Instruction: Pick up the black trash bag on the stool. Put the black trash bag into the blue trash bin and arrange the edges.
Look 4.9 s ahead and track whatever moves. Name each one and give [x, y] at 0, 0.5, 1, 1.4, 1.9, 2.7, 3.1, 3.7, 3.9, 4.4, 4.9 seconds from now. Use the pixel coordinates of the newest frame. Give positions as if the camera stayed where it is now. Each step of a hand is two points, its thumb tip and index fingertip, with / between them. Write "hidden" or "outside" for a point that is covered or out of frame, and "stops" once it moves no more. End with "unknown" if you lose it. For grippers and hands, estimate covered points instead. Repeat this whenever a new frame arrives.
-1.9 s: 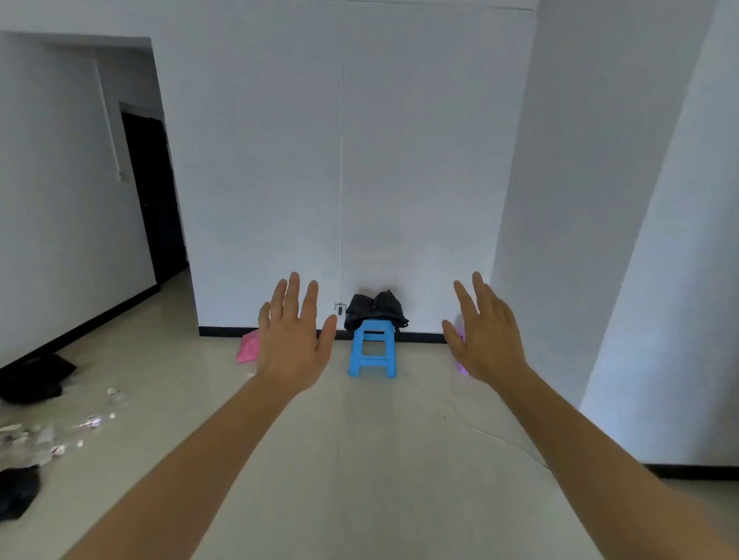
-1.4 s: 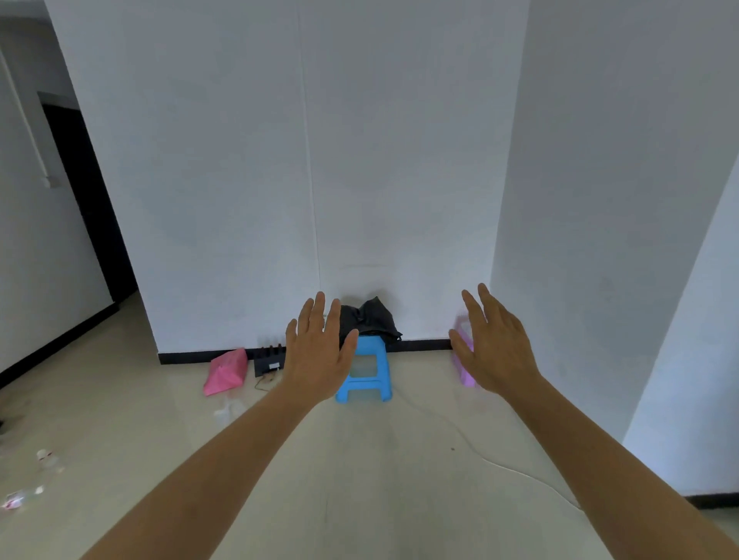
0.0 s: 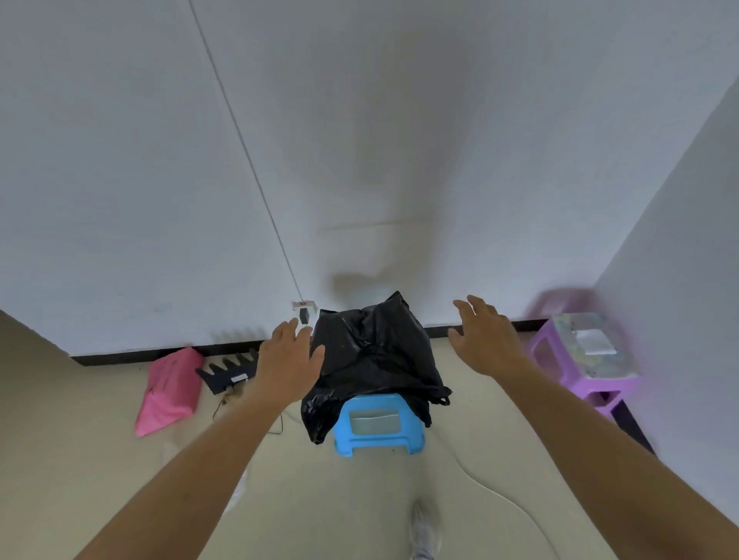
black trash bag: [374, 356] [374, 356] [368, 345] [404, 330] outside hidden hidden hidden hidden hidden hidden
left hand: [320, 346]/[307, 327] [344, 387]/[335, 372] [330, 363]/[332, 360] [370, 312]/[371, 311] outside/[725, 536] unknown
right hand: [452, 330]/[459, 303] [403, 368]/[405, 350] [405, 343]/[403, 341] [455, 321]/[461, 321] outside unknown

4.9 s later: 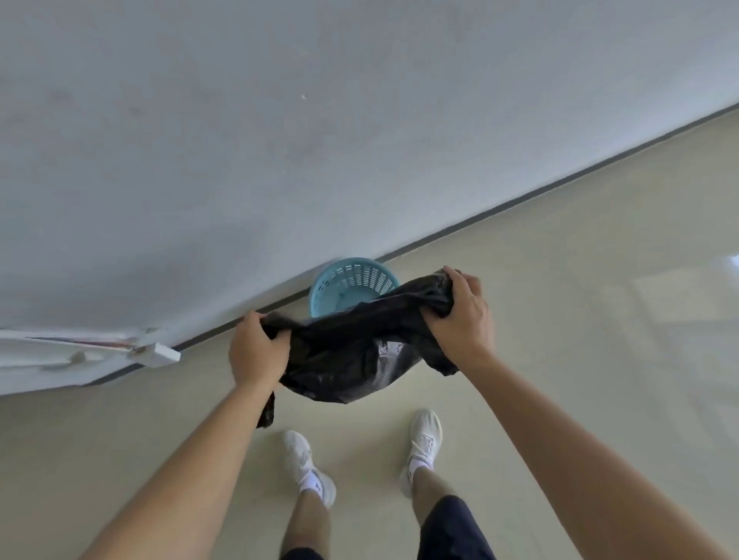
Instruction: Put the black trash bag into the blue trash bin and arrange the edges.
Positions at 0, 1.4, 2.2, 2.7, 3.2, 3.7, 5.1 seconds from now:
black trash bag: [358, 346] [349, 315] [366, 320] [358, 315] [360, 301] [361, 299] [373, 313]
blue perforated trash bin: [352, 289] [352, 289] [352, 289] [352, 289] [371, 307] [373, 309] [380, 319]
left hand: [285, 325]/[275, 323] [349, 305]/[347, 295] [339, 308]/[343, 302] [315, 288]/[320, 284] [332, 279]/[324, 280] [335, 282]/[332, 282] [343, 318]/[344, 315]
right hand: [429, 307]/[442, 269] [378, 300]/[364, 292] [396, 292]/[386, 284] [387, 294]/[383, 288] [384, 273]/[387, 261] [381, 281]/[387, 277] [399, 286]/[416, 287]

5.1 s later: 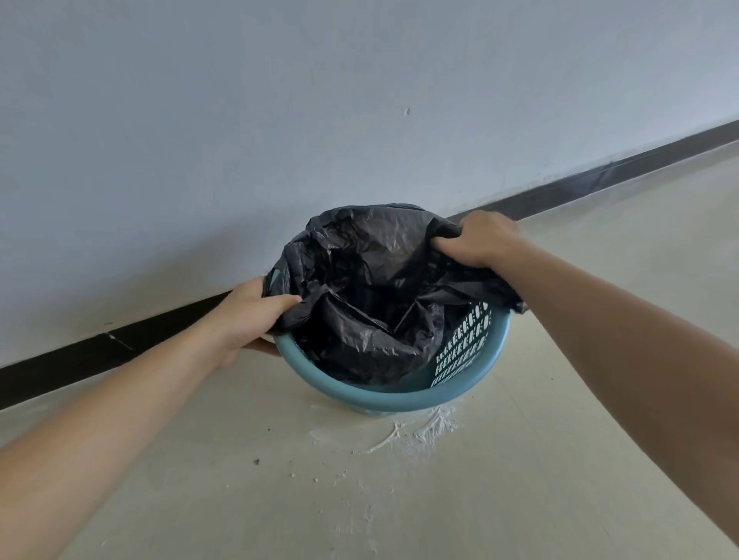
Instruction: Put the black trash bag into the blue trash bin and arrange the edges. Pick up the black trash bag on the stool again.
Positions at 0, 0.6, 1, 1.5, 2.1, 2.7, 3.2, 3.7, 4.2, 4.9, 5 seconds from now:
black trash bag: [375, 289] [371, 245] [377, 246] [389, 258] [378, 267] [369, 267] [376, 263] [378, 243] [378, 243] hidden hidden
blue perforated trash bin: [390, 329] [383, 297] [378, 356] [378, 356] [378, 356] [378, 356] [378, 356] hidden hidden hidden hidden
left hand: [305, 297]/[308, 294] [305, 245]/[287, 257] [345, 282]/[343, 257] [322, 322]/[332, 325] [299, 294]/[287, 291] [303, 293]/[282, 237] [317, 239]/[280, 209] [329, 239]/[295, 213] unknown
right hand: [430, 239]/[464, 248] [458, 211]/[504, 190] [441, 254]/[424, 238] [487, 300]/[488, 299] [505, 239]/[498, 253] [416, 230]/[390, 181] [439, 219]/[431, 182] [439, 218]/[447, 184] unknown

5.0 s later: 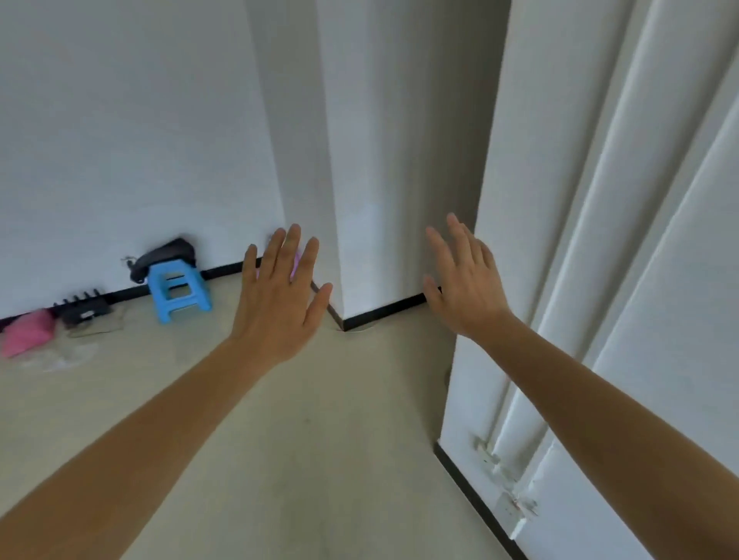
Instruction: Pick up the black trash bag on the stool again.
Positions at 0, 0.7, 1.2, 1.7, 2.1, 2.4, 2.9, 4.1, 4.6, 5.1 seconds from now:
black trash bag: [163, 255] [163, 255] [163, 255] [163, 255] [163, 255] [163, 255] [163, 255] [171, 210] [186, 201] [146, 245]
left hand: [324, 286]/[310, 246] [206, 204]/[192, 188] [146, 183]/[129, 174] [129, 170]/[118, 160] [132, 173]/[123, 166] [117, 181]/[110, 176] [133, 225]/[134, 225] [164, 200]/[160, 201] [195, 185]/[197, 186] [177, 229]/[175, 228]
right hand: [429, 279]/[436, 233] [264, 203]/[267, 180] [194, 183]/[192, 165] [169, 169]/[167, 154] [167, 175]/[167, 164] [152, 181]/[152, 173] [162, 221]/[164, 217] [187, 202]/[185, 201] [192, 194]/[194, 202] [118, 263]/[133, 264]

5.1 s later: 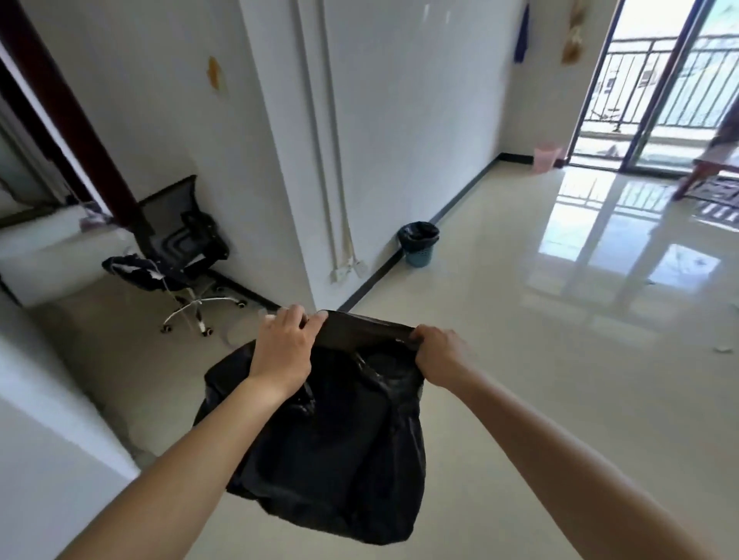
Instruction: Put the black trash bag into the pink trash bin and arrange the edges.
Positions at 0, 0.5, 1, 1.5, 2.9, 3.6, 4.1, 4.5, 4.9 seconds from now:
black trash bag: [335, 427] [453, 262] [530, 206] [553, 144] [564, 105] [577, 85] [565, 93] [560, 107] [557, 127]
left hand: [296, 347]/[318, 312] [435, 227]/[445, 200] [526, 170]/[536, 159] [532, 131]/[540, 129] [556, 96]/[557, 92] [563, 79]/[567, 74] [555, 87]/[559, 85] [550, 98]/[551, 101] [548, 124]/[546, 120]
right hand: [427, 346]/[411, 340] [507, 244]/[505, 224] [564, 190]/[581, 194] [585, 132]/[576, 132] [580, 99]/[581, 98] [596, 79]/[593, 80] [583, 87]/[580, 88] [569, 99]/[577, 103] [569, 124]/[573, 119]

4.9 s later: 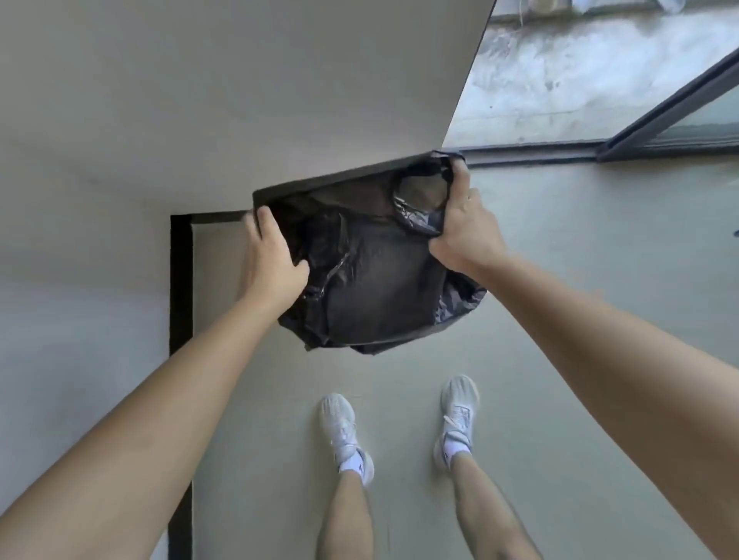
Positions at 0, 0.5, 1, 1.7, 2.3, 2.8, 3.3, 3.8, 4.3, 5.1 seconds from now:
black trash bag: [369, 256] [345, 189] [343, 258] [353, 244] [349, 257] [353, 234] [357, 242] [361, 249] [366, 252] [360, 256]
pink perforated trash bin: [361, 262] [361, 262] [361, 262] [361, 262] [361, 262] [361, 262] [375, 269] [377, 273] [377, 273] [366, 282]
left hand: [305, 262]/[264, 207] [298, 253]/[282, 206] [303, 256]/[310, 229] [311, 248]/[295, 220] [317, 246]/[315, 227] [316, 241]/[300, 221] [321, 243]/[317, 238] [321, 244]/[326, 235] [320, 247]/[328, 240] [350, 252]/[334, 232]
right hand: [446, 236]/[457, 158] [361, 224]/[390, 155] [373, 281]/[373, 269] [397, 223]/[400, 215] [370, 235]/[352, 219] [384, 214]/[382, 185] [376, 202]/[388, 193] [368, 197]/[361, 195] [399, 199]/[391, 196] [377, 213]/[387, 189]

